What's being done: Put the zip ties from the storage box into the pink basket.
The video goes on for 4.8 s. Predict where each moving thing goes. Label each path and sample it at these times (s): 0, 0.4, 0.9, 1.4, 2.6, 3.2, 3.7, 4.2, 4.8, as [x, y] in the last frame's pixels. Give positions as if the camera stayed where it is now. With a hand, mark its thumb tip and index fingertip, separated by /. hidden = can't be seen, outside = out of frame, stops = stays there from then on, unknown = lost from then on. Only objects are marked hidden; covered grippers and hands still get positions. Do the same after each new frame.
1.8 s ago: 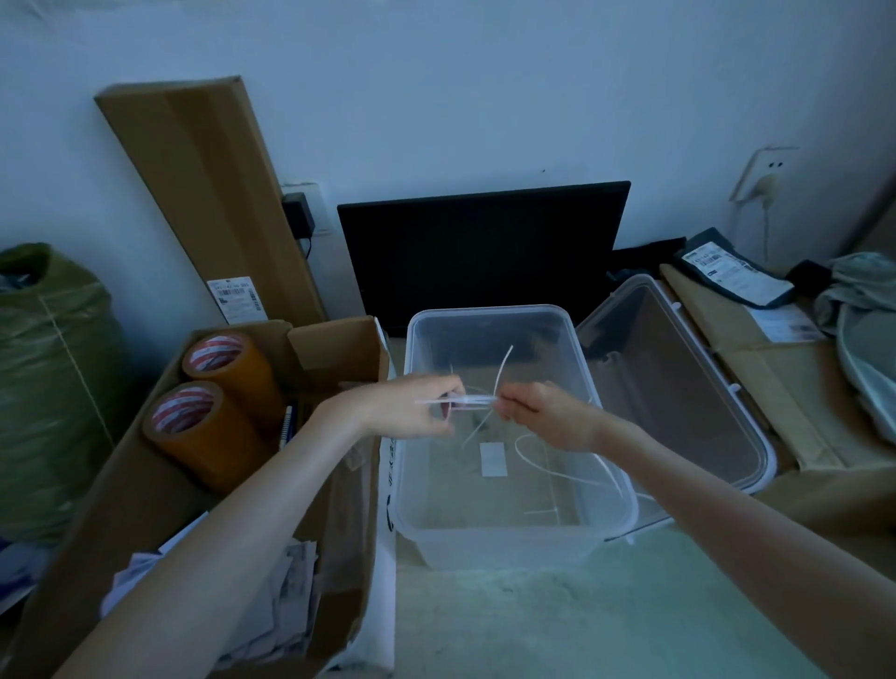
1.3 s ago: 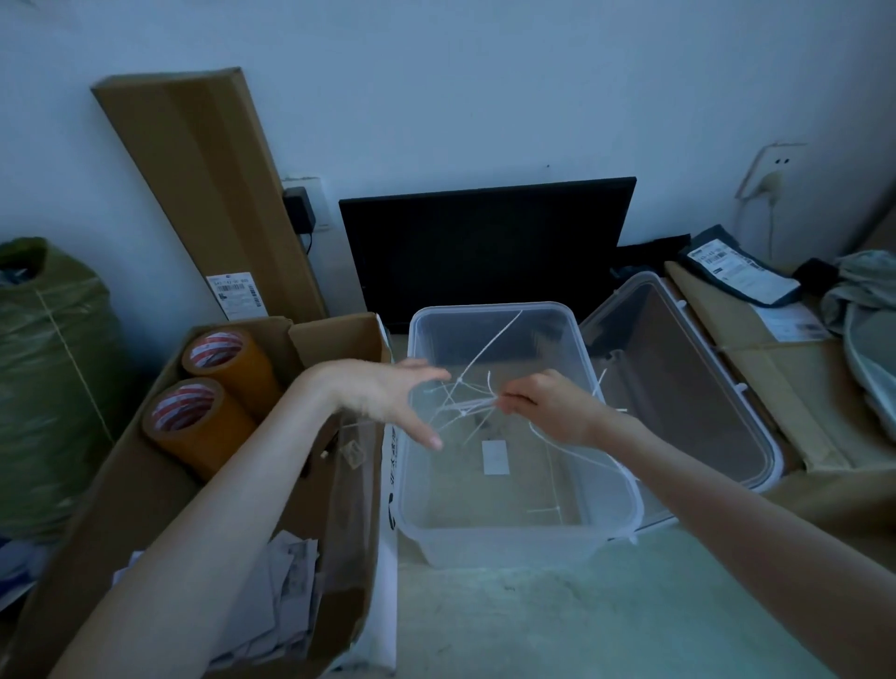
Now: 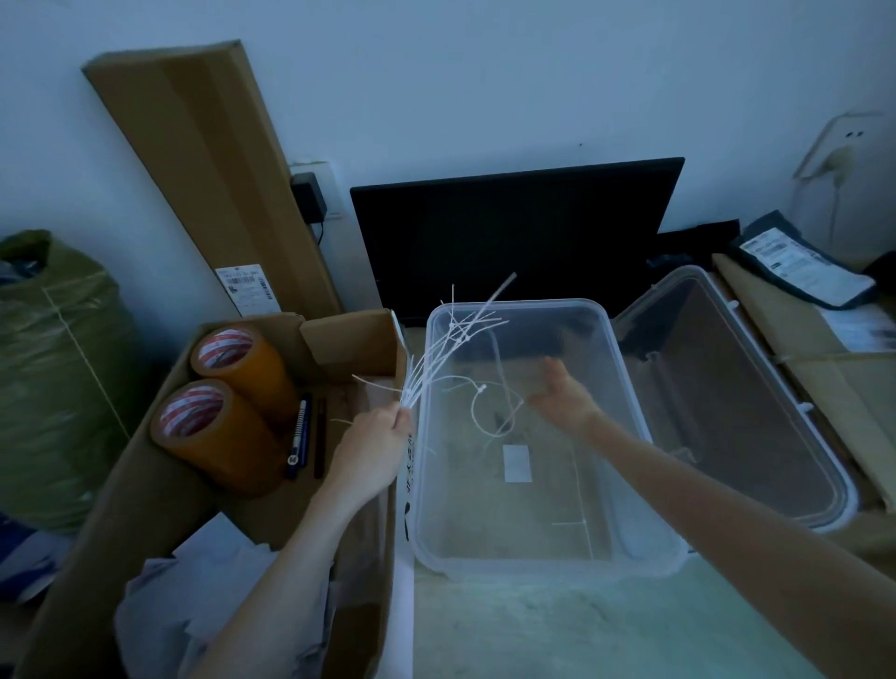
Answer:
bundle of white zip ties: [424, 371] [420, 362] [403, 360] [421, 345] [414, 366] [434, 364] [433, 363] [435, 363] [487, 378]
curved white zip tie: hidden [505, 414] [526, 378] [538, 381] hidden hidden hidden hidden hidden
long white zip tie: [581, 497] [581, 497] [581, 497] [581, 497] [581, 497] [569, 495] [555, 490] [538, 392] hidden
left hand: [405, 402]/[408, 439] [402, 394]/[404, 427] [400, 400]/[408, 431] [420, 388]/[443, 401] [419, 409]/[438, 434] [431, 413]/[447, 442] [430, 414]/[446, 440] [437, 406]/[459, 427] [456, 395]/[455, 432]
right hand: [532, 398]/[542, 358] [525, 415]/[519, 400] [537, 387]/[530, 394] [537, 385]/[535, 389] [559, 454]/[560, 446] [559, 465]/[561, 448] [542, 446]/[543, 435] [519, 408]/[524, 395] [541, 388]/[558, 358]

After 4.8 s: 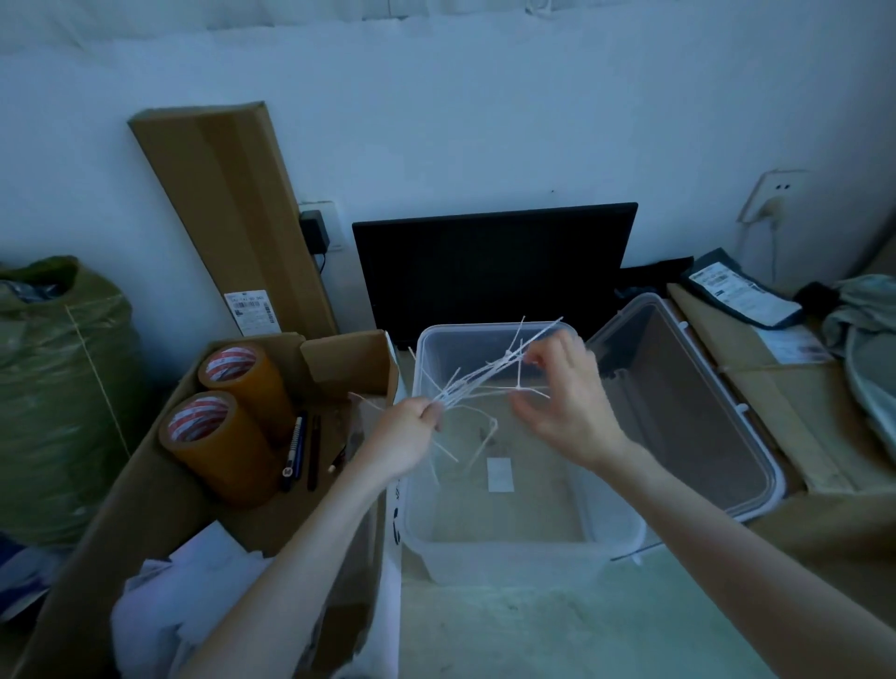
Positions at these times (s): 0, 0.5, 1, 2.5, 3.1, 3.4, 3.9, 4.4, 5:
bundle of white zip ties: [469, 381] [473, 381] [537, 410] [547, 377] [574, 363] [610, 438] outside outside outside
left hand: [442, 396]/[441, 429] [440, 384]/[425, 416] [482, 416]/[478, 448] [459, 422]/[469, 445] [435, 403]/[453, 414] [510, 400]/[534, 417] outside outside outside
right hand: [514, 387]/[527, 360] [509, 385]/[514, 396] [574, 420]/[576, 438] [528, 376]/[530, 388] [569, 387]/[563, 432] [657, 463]/[678, 469] outside outside outside

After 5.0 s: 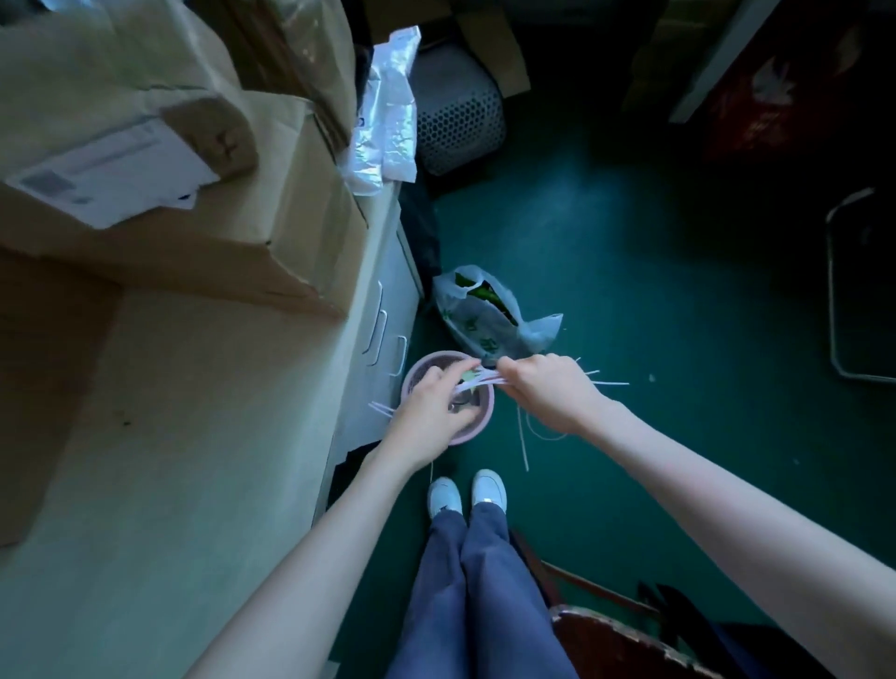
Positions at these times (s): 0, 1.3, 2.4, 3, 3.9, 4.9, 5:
bundle of white zip ties: [483, 378] [442, 401] [441, 414] [439, 420] [396, 480] hidden hidden
left hand: [480, 407]/[484, 366] [422, 408]/[421, 405] [432, 425]/[416, 393] [409, 433]/[408, 411] [356, 531]/[381, 529] unknown
right hand: [503, 375]/[514, 376] [456, 407]/[452, 388] [467, 428]/[458, 399] [471, 427]/[458, 402] [455, 501]/[447, 504] unknown

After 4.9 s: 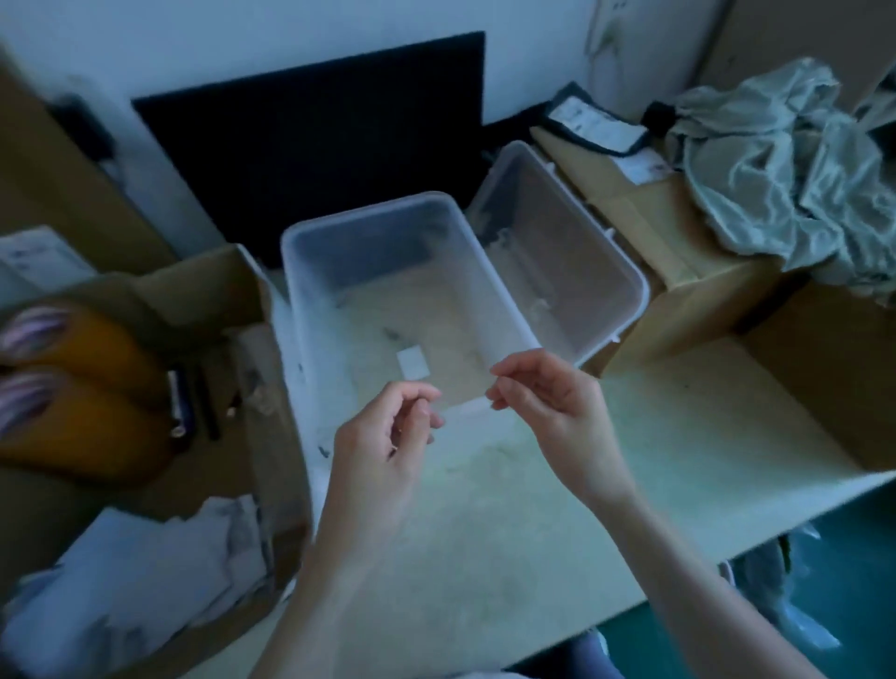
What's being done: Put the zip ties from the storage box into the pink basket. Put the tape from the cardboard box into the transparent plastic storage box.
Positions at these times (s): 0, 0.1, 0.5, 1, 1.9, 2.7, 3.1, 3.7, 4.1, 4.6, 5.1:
orange tape roll: [28, 403] [28, 403] [28, 403] [28, 403] [10, 407] [174, 384] [207, 358] [313, 252] [354, 309] [355, 325] [355, 325]
orange tape roll: hidden hidden hidden hidden hidden outside [27, 421] [139, 291] [199, 263] [219, 263] [260, 261]
left hand: [426, 399]/[442, 400] [367, 396]/[387, 395] [232, 405]/[252, 392] [113, 415]/[141, 402] [64, 432]/[57, 409] [133, 447]/[133, 395] [96, 438]/[80, 410] [195, 332]/[181, 309] [239, 306]/[228, 288] [236, 316]/[234, 290] [256, 312]/[260, 288]
right hand: [501, 384]/[495, 376] [451, 377]/[445, 369] [350, 350]/[336, 344] [272, 335]/[252, 332] [200, 349]/[186, 344] [181, 364]/[179, 357] [222, 341]/[224, 335] [344, 235]/[335, 256] [366, 290]/[375, 306] [351, 259]/[348, 260] [305, 244]/[299, 257]

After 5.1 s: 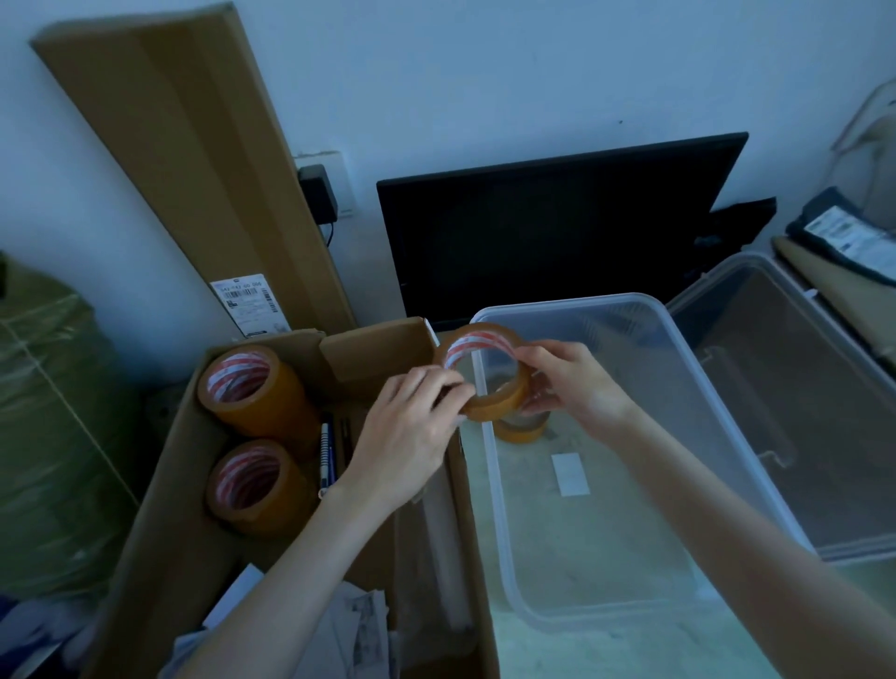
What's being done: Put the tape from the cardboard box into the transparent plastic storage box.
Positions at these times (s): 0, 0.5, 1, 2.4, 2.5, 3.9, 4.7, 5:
orange tape roll: [483, 371] [523, 385] [518, 396] [516, 419] stops
orange tape roll: [249, 482] [249, 482] [249, 482] [342, 462] [358, 462] [526, 356] [519, 381] [518, 402]
orange tape roll: hidden hidden hidden [213, 530] [213, 530] [353, 400] [404, 381] [427, 379]
left hand: [457, 415]/[465, 389] [421, 414]/[428, 397] [406, 415]/[412, 401] [333, 536]/[333, 506] [345, 536]/[347, 510] [369, 450]/[371, 424] [403, 438]/[409, 407] [402, 444]/[423, 406]
right hand: [518, 348]/[505, 358] [549, 381]/[542, 391] [542, 399]/[539, 403] [377, 453]/[368, 454] [383, 453]/[371, 458] [557, 372]/[532, 380] [547, 367]/[542, 371] [511, 338]/[508, 327]

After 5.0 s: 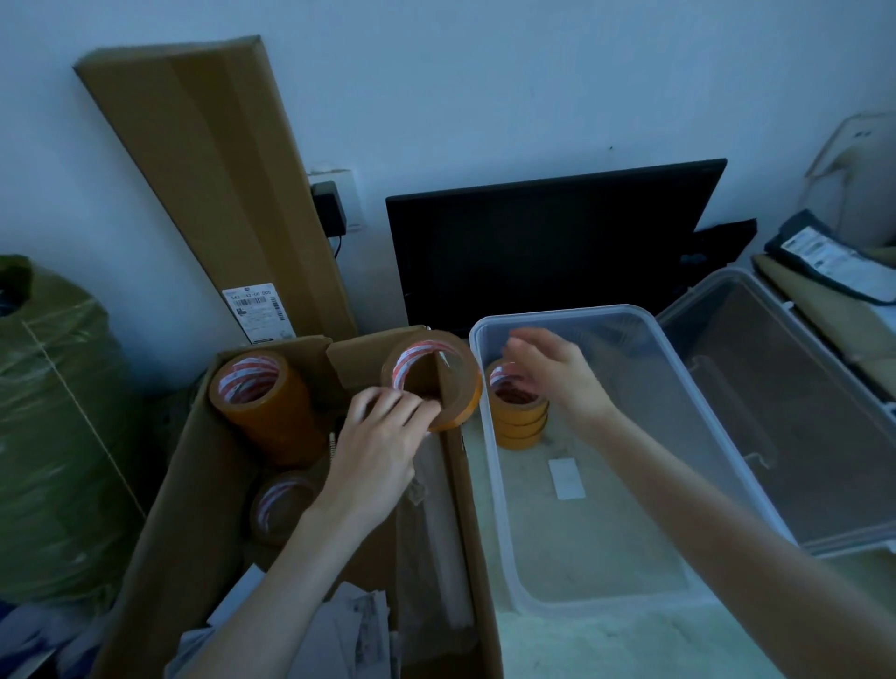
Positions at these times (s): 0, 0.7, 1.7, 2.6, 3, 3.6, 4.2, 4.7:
orange tape roll: [433, 379] [522, 359] [510, 386] stops
orange tape roll: [284, 508] [284, 508] hidden [290, 490] [358, 463] [475, 382] [517, 360] [510, 358]
left hand: [407, 443]/[428, 406] [441, 425]/[450, 416] [310, 474]/[310, 453] [297, 524]/[294, 490] [342, 518]/[357, 493] [405, 443]/[412, 409] [422, 422]/[431, 402] [370, 420]/[373, 397]
right hand: [511, 343]/[508, 333] [552, 350]/[548, 378] [495, 378]/[486, 379] [428, 459]/[417, 453] [408, 437]/[403, 437] [514, 381]/[504, 384] [552, 351]/[547, 371] [510, 364]/[497, 361]

